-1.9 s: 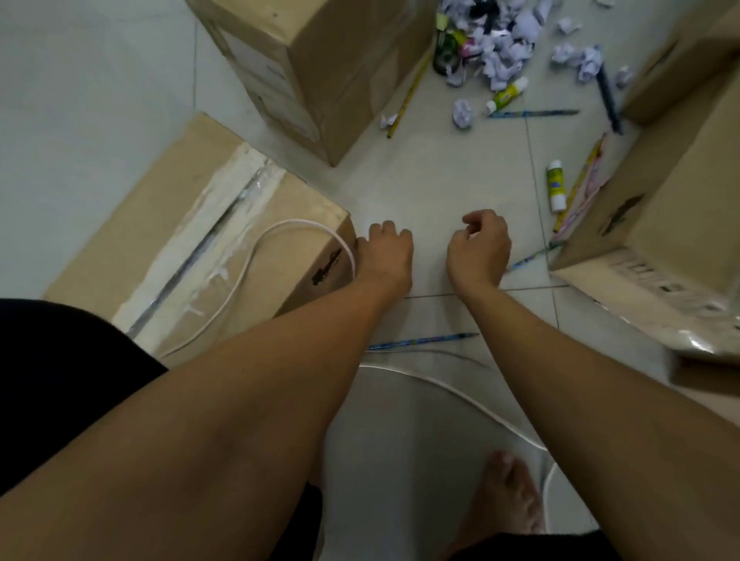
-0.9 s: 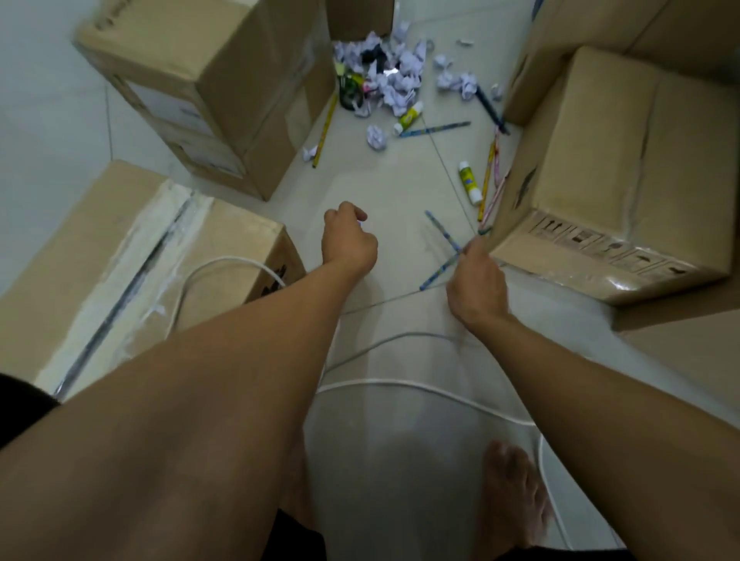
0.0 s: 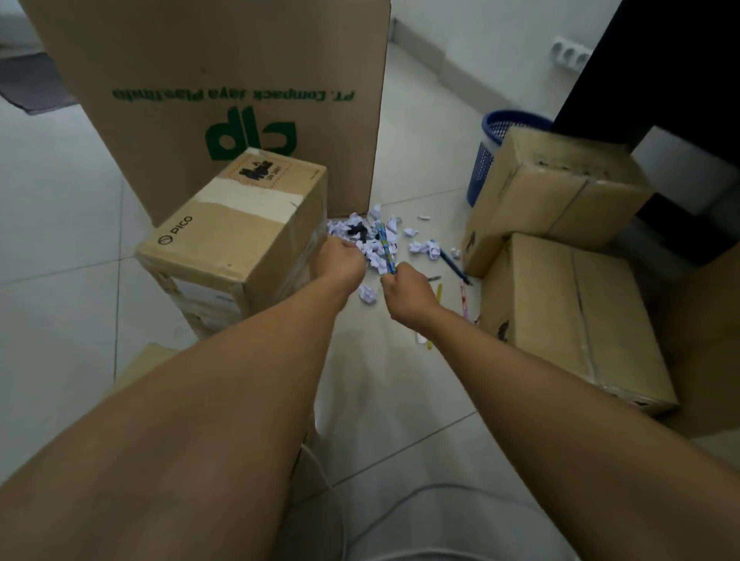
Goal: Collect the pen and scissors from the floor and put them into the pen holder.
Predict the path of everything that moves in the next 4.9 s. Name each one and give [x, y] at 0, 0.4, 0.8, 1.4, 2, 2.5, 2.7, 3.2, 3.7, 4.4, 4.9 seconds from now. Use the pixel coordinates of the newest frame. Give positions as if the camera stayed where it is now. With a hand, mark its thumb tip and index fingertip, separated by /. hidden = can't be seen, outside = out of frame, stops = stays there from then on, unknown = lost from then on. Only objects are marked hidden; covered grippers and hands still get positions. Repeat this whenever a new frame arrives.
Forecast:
blue patterned pencil: [385, 246] [376, 266] [359, 304] [345, 280] [345, 294] [357, 282] [366, 279] [366, 284] [387, 279] [373, 233] outside
blue patterned pencil: [382, 246] [377, 268] [364, 310] [340, 284] [341, 298] [352, 286] [361, 283] [361, 288] [382, 281] [365, 254] outside
blue patterned pencil: [432, 279] [432, 279] [432, 279] [432, 279] [432, 279] [432, 279] [432, 279] [410, 271] [412, 294] [420, 244] outside
yellow pencil: [319, 284] [319, 284] [319, 284] [319, 284] [328, 284] [330, 279] [346, 272] [359, 277] [387, 270] [367, 244] outside
yellow pencil: [438, 298] [438, 298] [438, 298] [438, 298] [438, 298] [438, 298] [438, 298] [438, 298] [425, 313] [431, 293] outside
yellow glue stick: [421, 337] [421, 337] [421, 337] [407, 299] hidden hidden hidden hidden hidden [456, 285] outside
yellow glue stick: [391, 275] [391, 275] [391, 275] [391, 275] [399, 277] [405, 288] [416, 271] [403, 276] [419, 306] [441, 259] outside
small blue sharpener: hidden hidden hidden hidden hidden hidden hidden [356, 293] [377, 288] [363, 257] outside
left hand: [353, 258]/[362, 257] [386, 241]/[373, 265] [366, 277]/[365, 300] [343, 292]/[336, 290] [335, 302]/[328, 306] [354, 289]/[348, 304] [362, 286]/[355, 299] [365, 286]/[362, 297] [388, 282]/[380, 297] [387, 237]/[387, 260] outside
right hand: [388, 278]/[395, 288] [380, 286]/[370, 294] [421, 315]/[416, 318] [406, 303]/[411, 297] [384, 285]/[390, 277] [408, 296]/[412, 287] [412, 275]/[420, 280] [397, 281]/[400, 291] [419, 317]/[429, 319] [431, 278]/[449, 285] outside

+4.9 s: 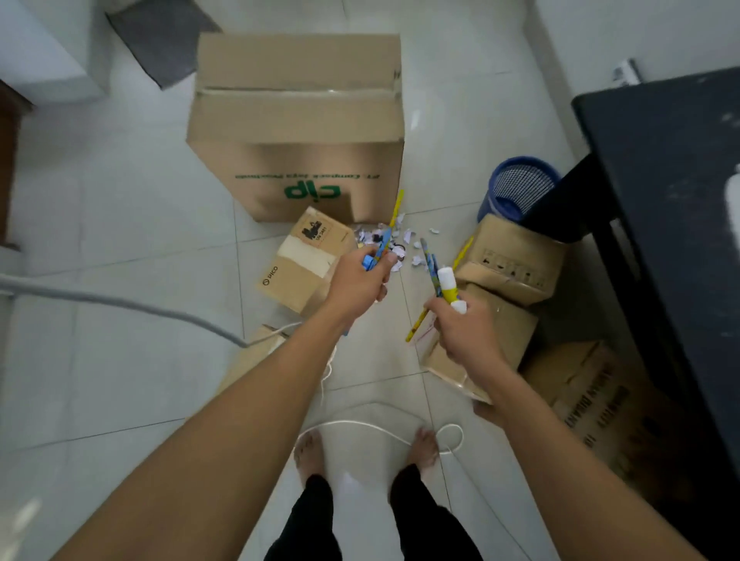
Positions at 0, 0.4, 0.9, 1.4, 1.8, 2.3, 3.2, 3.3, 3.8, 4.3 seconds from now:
blue patterned pencil: [380, 249] [508, 155] outside outside outside outside outside outside outside outside
blue patterned pencil: [378, 249] [528, 144] outside outside outside outside outside outside outside outside
blue patterned pencil: [432, 271] outside hidden hidden hidden outside outside outside outside hidden
yellow pencil: [394, 216] [593, 90] hidden hidden outside outside outside outside outside outside
yellow pencil: [441, 288] [686, 191] hidden hidden outside outside outside outside outside outside
yellow glue stick: [459, 307] [668, 228] outside outside outside outside outside outside outside outside
yellow glue stick: [449, 287] outside hidden hidden hidden outside outside outside stops
small blue sharpener: [369, 261] [476, 176] outside outside outside outside outside outside outside outside
left hand: [394, 255]/[391, 268] [563, 157]/[546, 182] outside outside outside outside outside outside outside outside
right hand: [429, 303]/[439, 313] [609, 220]/[642, 238] outside outside outside outside outside outside outside outside

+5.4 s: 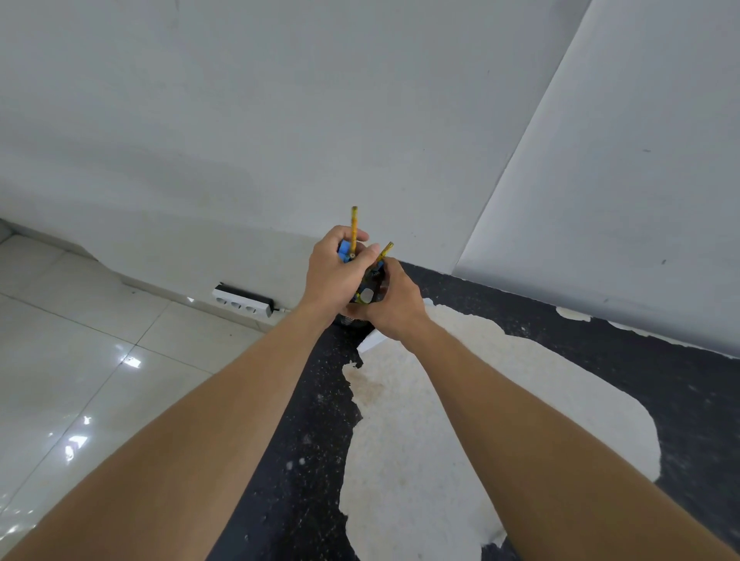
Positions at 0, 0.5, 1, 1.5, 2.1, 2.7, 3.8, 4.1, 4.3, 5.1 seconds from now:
yellow pencil: [354, 234] [364, 247] [352, 245] [362, 252] [368, 269] [368, 269] [368, 269] [368, 269] [368, 269] hidden
small blue sharpener: [345, 249] [340, 249] [339, 254] [344, 261] [349, 270] [348, 287] [348, 287] [348, 287] [348, 287] hidden
left hand: [375, 243]/[368, 239] [364, 237]/[366, 238] [366, 240]/[377, 247] [378, 245]/[393, 256] [372, 248]/[390, 253] [358, 228]/[385, 238] [247, 388]/[281, 367] outside/[199, 536] outside unknown
right hand: [338, 306]/[369, 270] [338, 308]/[370, 268] [336, 307]/[370, 268] [339, 308]/[374, 262] [333, 309]/[369, 265] [341, 305]/[366, 275] [313, 417]/[335, 383] outside/[256, 542] outside outside

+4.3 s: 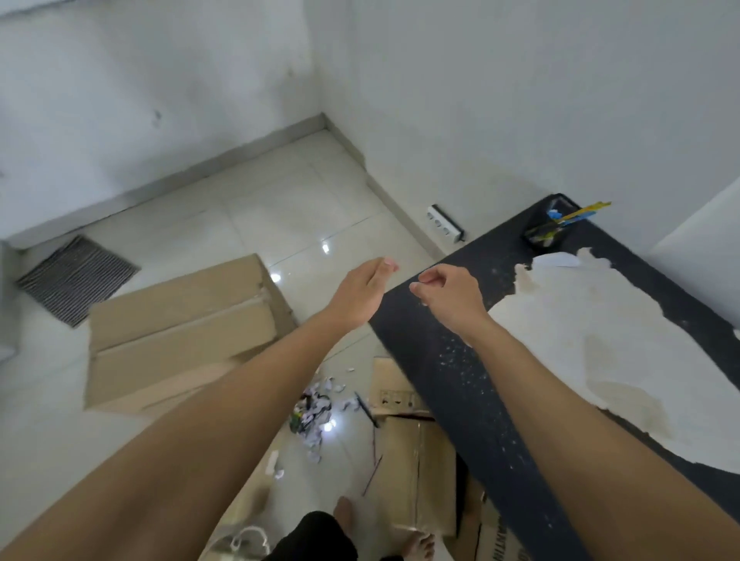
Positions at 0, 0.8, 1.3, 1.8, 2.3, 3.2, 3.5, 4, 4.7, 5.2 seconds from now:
black and orange scissors: hidden hidden hidden hidden [294, 461] [294, 461] [294, 461] [304, 444] [304, 450] [309, 442]
black pen: hidden hidden hidden hidden hidden [311, 433] [311, 433] [320, 419] [316, 426] [320, 414]
small yellow sharpener: hidden hidden hidden hidden [293, 424] [293, 424] [293, 424] [294, 423] [305, 435] [303, 432]
left hand: [387, 260]/[398, 269] [174, 415]/[200, 424] [128, 472]/[157, 480] [256, 442]/[265, 447] [291, 445]/[291, 436] [301, 435]/[293, 437] [304, 438]/[290, 423] [298, 423]/[290, 419] [305, 435]/[302, 429] [307, 430]/[304, 424]
right hand: [413, 284]/[419, 281] [249, 443]/[256, 438] [204, 503]/[209, 501] [283, 460]/[287, 455] [314, 435]/[314, 428] [320, 435]/[321, 431] [317, 450]/[328, 435] [327, 419]/[324, 408] [332, 422]/[326, 417] [327, 410]/[327, 403]

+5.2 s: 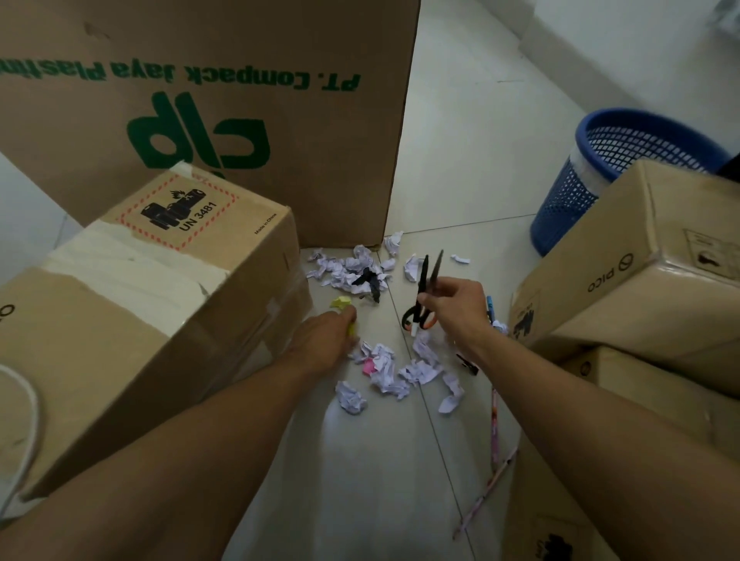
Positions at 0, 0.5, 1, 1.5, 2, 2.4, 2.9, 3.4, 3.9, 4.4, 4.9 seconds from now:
black and orange scissors: [425, 298] [451, 325] [522, 411] [489, 396] [498, 423] outside outside outside [518, 543] [533, 521] [518, 556]
black pen: [422, 283] [444, 283] [491, 315] [450, 368] [447, 353] [463, 429] [476, 478] [471, 429] [502, 436] stops
clear pen with black cap: [460, 359] [460, 359] [460, 359] [436, 370] [440, 329] [482, 411] [490, 455] [481, 410] [511, 419] [510, 415] [514, 409]
black pen: [494, 349] [494, 349] [494, 349] [494, 349] [494, 349] [494, 349] [494, 349] [494, 349] [494, 349] [490, 362] [436, 377]
pink patterned pencil: [494, 426] [494, 426] [494, 426] [494, 426] [494, 426] [494, 426] [494, 426] [477, 419] [516, 434] [517, 430] [517, 424]
pink patterned pencil: [484, 494] [484, 494] [484, 494] [484, 494] [484, 494] [484, 494] [490, 504] [479, 422] [518, 430] [520, 427] [516, 424]
green correction tape dispenser: [342, 325] [345, 313] hidden hidden hidden hidden hidden [399, 346] [417, 346] [433, 346] [447, 346]
crumpled pink paper: [369, 367] [369, 367] [373, 386] [386, 382] [380, 371] [405, 406] [424, 460] [425, 404] [510, 373] [523, 388] [482, 378]
left hand: [357, 331]/[354, 321] [355, 324]/[358, 317] [355, 382]/[374, 354] [375, 368]/[385, 344] [375, 346]/[365, 343] [401, 366]/[393, 357] [412, 399]/[409, 386] [416, 365]/[412, 353] [475, 346]/[475, 337] [488, 364]/[498, 355] [456, 354]/[453, 351]
right hand: [423, 299]/[423, 287] [449, 280]/[431, 286] [470, 330]/[482, 343] [464, 372]/[457, 359] [451, 349]/[465, 359] [459, 429]/[463, 430] [469, 475]/[467, 478] [458, 424]/[480, 430] [480, 433]/[474, 444] [480, 433]/[474, 447] [477, 427]/[467, 442]

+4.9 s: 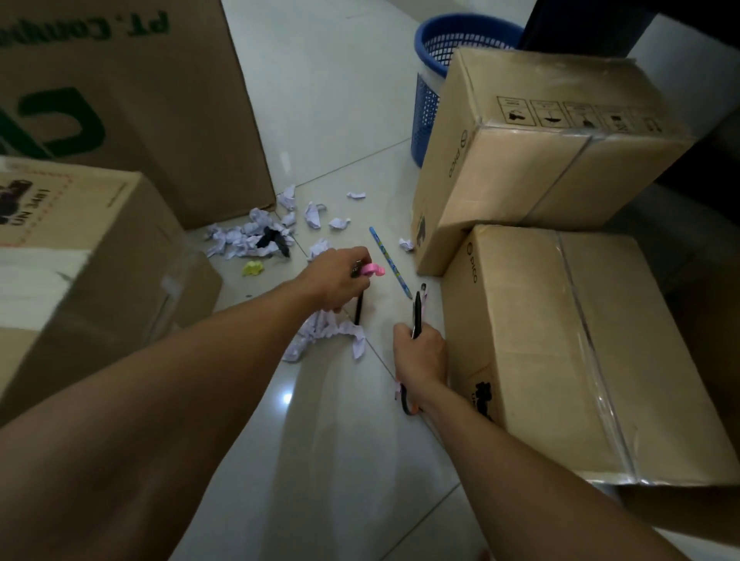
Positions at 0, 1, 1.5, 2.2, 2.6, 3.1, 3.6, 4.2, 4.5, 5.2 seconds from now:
black and orange scissors: [408, 372] [419, 347] [422, 339] [415, 345] [396, 348] [358, 357] [351, 377] [332, 315] [333, 323] [328, 371]
black pen: [416, 316] [414, 281] [414, 277] [404, 280] [392, 284] [357, 285] [327, 299] [321, 299] [321, 308] [316, 297]
black pen: [360, 303] [358, 300] [363, 292] [345, 277] [307, 262] [257, 267] [264, 230] [251, 260] [249, 271] [237, 285]
blue patterned pencil: [391, 263] [387, 260] [389, 260] [405, 261] [370, 263] [334, 247] [299, 282] [261, 317] [244, 329] [253, 347]
pink patterned pencil: [422, 305] [398, 276] [406, 273] [397, 271] [381, 276] [346, 267] [303, 304] [299, 308] [299, 317] [283, 289]
pink patterned pencil: [424, 308] [403, 282] [409, 275] [399, 272] [377, 283] [330, 289] [286, 317] [296, 323] [297, 330] [269, 298]
green correction tape dispenser: [357, 270] [338, 274] [340, 273] [343, 272] [312, 259] [289, 257] [262, 255] [250, 256] [246, 268] [236, 296]
crumpled pink paper: [372, 270] [324, 325] [324, 325] [324, 325] [324, 325] [324, 325] [321, 331] [317, 336] [317, 340] [287, 312]
left hand: [367, 274]/[364, 273] [351, 288]/[332, 281] [372, 301]/[340, 295] [358, 284]/[339, 288] [328, 269]/[317, 280] [281, 282]/[269, 288] [297, 237]/[282, 249] [268, 271]/[260, 278] [264, 285]/[249, 290] [256, 304]/[251, 321]
right hand: [402, 329]/[398, 344] [398, 293]/[403, 299] [400, 289]/[417, 283] [395, 292]/[396, 310] [379, 308]/[380, 312] [332, 292]/[342, 308] [298, 325]/[322, 334] [323, 335]/[326, 317] [322, 341]/[333, 325] [296, 312]/[300, 333]

